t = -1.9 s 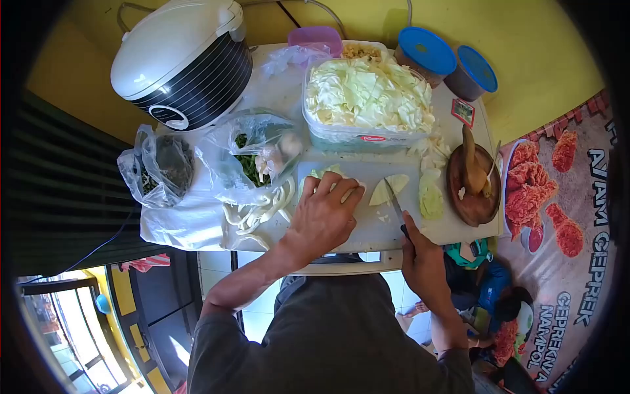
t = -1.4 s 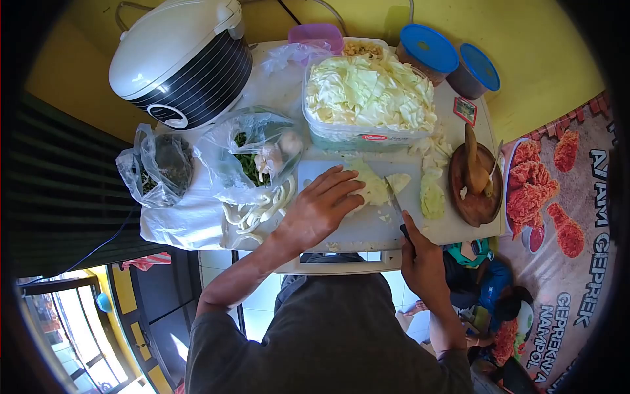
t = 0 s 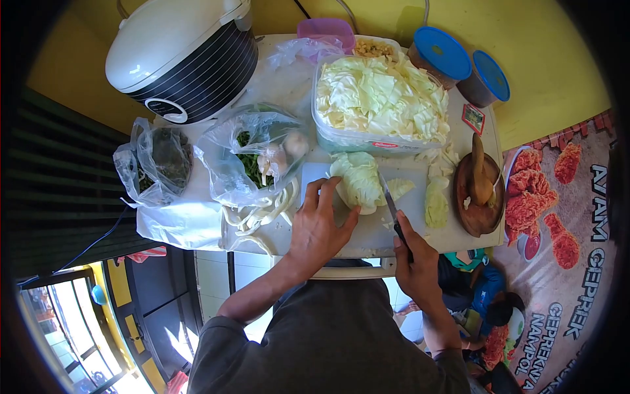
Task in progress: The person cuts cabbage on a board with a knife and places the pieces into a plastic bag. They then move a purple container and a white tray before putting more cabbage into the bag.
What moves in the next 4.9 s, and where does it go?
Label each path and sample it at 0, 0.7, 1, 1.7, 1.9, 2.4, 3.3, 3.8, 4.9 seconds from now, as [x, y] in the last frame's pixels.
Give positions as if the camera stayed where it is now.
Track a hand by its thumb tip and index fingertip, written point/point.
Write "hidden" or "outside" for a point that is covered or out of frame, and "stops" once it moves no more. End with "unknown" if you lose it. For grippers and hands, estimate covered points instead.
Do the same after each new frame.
black-handled kitchen knife: [391, 205] [390, 240] [408, 221] [358, 200] [356, 199] [354, 198] [357, 202] [361, 209] [374, 215]
left hand: [355, 210]/[339, 179] [336, 216]/[344, 200] [346, 214]/[338, 191] [354, 220]/[338, 197] [354, 220]/[335, 197] [345, 217]/[336, 194] [337, 207]/[336, 191] [326, 200]/[339, 178] [339, 194]/[341, 180]
right hand: [398, 243]/[398, 214] [400, 264]/[394, 234] [417, 260]/[416, 227] [376, 237]/[366, 200] [373, 233]/[363, 197] [374, 232]/[362, 198] [384, 247]/[369, 206] [389, 256]/[373, 213] [415, 250]/[389, 221]

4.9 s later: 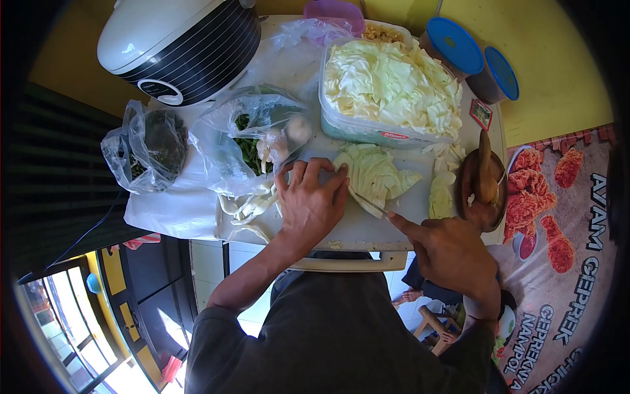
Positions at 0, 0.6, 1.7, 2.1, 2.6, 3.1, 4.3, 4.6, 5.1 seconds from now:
black-handled kitchen knife: [379, 209] [388, 213] [389, 215] [393, 218] [383, 210] [391, 206] [389, 207] [388, 206] [405, 207]
pale cabbage rib strip: hidden hidden [364, 202] [363, 201] [361, 199] [371, 210] [322, 222] [287, 190] [281, 198]
left hand: [342, 184]/[345, 170] [352, 195]/[344, 169] [368, 211]/[346, 169] [371, 213]/[349, 166] [371, 218]/[340, 166] [374, 224]/[364, 200] [315, 194]/[317, 174] [277, 197]/[285, 178] [345, 199]/[350, 171]
right hand: [420, 247]/[395, 216] [427, 241]/[405, 220] [416, 241]/[398, 216] [420, 247]/[403, 223] [406, 244]/[394, 215] [409, 236]/[399, 204] [406, 235]/[398, 204] [406, 234]/[397, 203] [417, 234]/[413, 204]

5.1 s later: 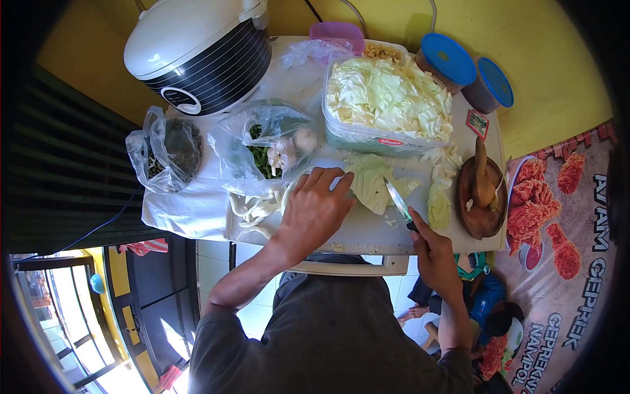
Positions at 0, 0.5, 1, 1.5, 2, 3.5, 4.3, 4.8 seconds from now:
black-handled kitchen knife: [404, 211] [424, 209] [423, 204] [388, 203] [390, 220] [370, 220] [363, 218] [364, 219]
large cabbage leaf: [369, 181] [362, 179] [367, 184] [377, 184] [399, 187] stops
small pointed cabbage piece: [408, 186] [408, 186] [386, 164] [337, 186] [353, 207] [356, 200] stops
left hand: [347, 202]/[351, 176] [367, 213]/[370, 188] [372, 177]/[365, 172] [330, 187]/[327, 177] [338, 230]/[350, 219] [338, 227]/[350, 208] [340, 219]/[347, 206] [337, 220]/[344, 207]
right hand: [416, 236]/[411, 207] [427, 234]/[433, 205] [423, 238]/[430, 208] [401, 244]/[398, 211] [399, 254]/[400, 223] [383, 260]/[379, 229] [377, 255]/[371, 226] [377, 255]/[372, 225]

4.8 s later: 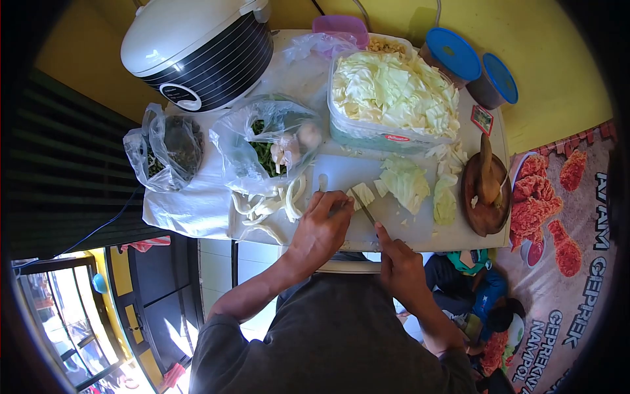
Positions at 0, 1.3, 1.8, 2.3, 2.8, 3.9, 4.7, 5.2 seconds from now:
black-handled kitchen knife: [369, 216] [390, 214] [391, 212] [389, 211] [390, 210] [409, 245] [379, 206] [375, 204]
large cabbage leaf: [406, 182] [406, 182] [406, 182] [406, 182] [406, 182] [409, 185] [371, 192] [371, 191]
small pointed cabbage piece: [361, 195] [362, 196] [363, 198] [388, 139] [450, 83] hidden hidden hidden
left hand: [343, 218]/[350, 204] [353, 204]/[354, 180] [358, 207]/[357, 185] [387, 157]/[387, 126] [448, 90]/[449, 82] [386, 204]/[409, 193] [352, 227]/[364, 206] [360, 224]/[364, 208]
right hand: [382, 252]/[378, 222] [397, 251]/[397, 221] [397, 250]/[398, 221] [398, 248]/[397, 218] [395, 248]/[396, 220] [426, 270]/[420, 246] [392, 246]/[389, 213] [389, 242]/[384, 212]

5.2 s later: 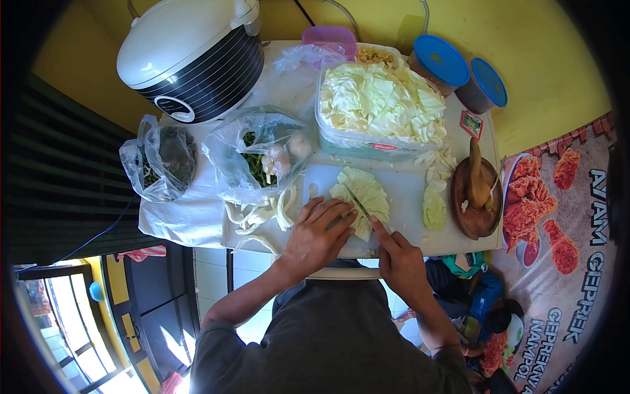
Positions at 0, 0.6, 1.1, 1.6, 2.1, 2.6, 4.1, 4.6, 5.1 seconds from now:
black-handled kitchen knife: [364, 212] [356, 201] [390, 251] [390, 221] [388, 212] [374, 200] [411, 220] [403, 225] [388, 231]
left hand: [350, 231]/[354, 215] [350, 230]/[354, 216] [352, 232]/[353, 216] [368, 233]/[369, 202] [362, 236]/[374, 215] [361, 236]/[374, 215] [358, 236]/[360, 226] [345, 234]/[352, 225] [361, 236]/[354, 199]
right hand: [380, 248]/[373, 219] [378, 242]/[366, 209] [408, 289]/[400, 264] [402, 257]/[401, 228] [399, 248]/[397, 218] [388, 238]/[382, 204] [418, 255]/[418, 229] [412, 260]/[413, 233] [400, 264]/[398, 237]

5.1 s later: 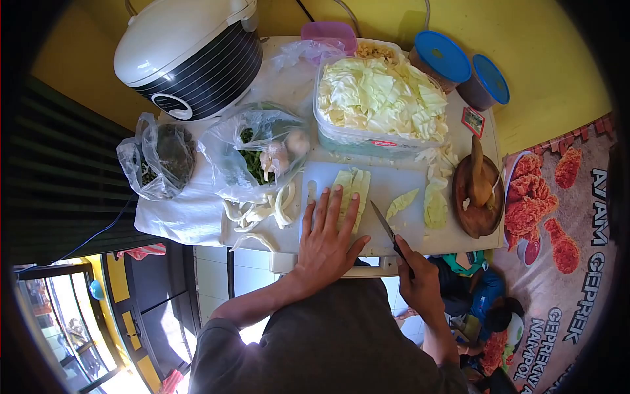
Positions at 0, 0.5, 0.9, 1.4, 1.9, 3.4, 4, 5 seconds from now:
black-handled kitchen knife: [388, 230] [381, 218] [376, 216] [390, 210] [391, 202] [384, 215] [384, 214] [355, 211]
large cabbage leaf: [350, 196] [357, 192] [355, 190] [348, 194] [346, 195] [340, 190] [345, 175] [352, 199]
left hand: [360, 234]/[353, 196] [336, 225]/[359, 199] [337, 225]/[358, 197] [337, 225]/[358, 201] [345, 227]/[341, 188] [344, 220]/[350, 208] [335, 200]/[343, 180] [334, 224]/[345, 209]
right hand: [401, 262]/[398, 235] [396, 252]/[391, 225] [388, 258]/[384, 224] [396, 252]/[399, 219] [393, 242]/[399, 208] [392, 254]/[392, 222] [395, 253]/[394, 222] [372, 255]/[365, 222]

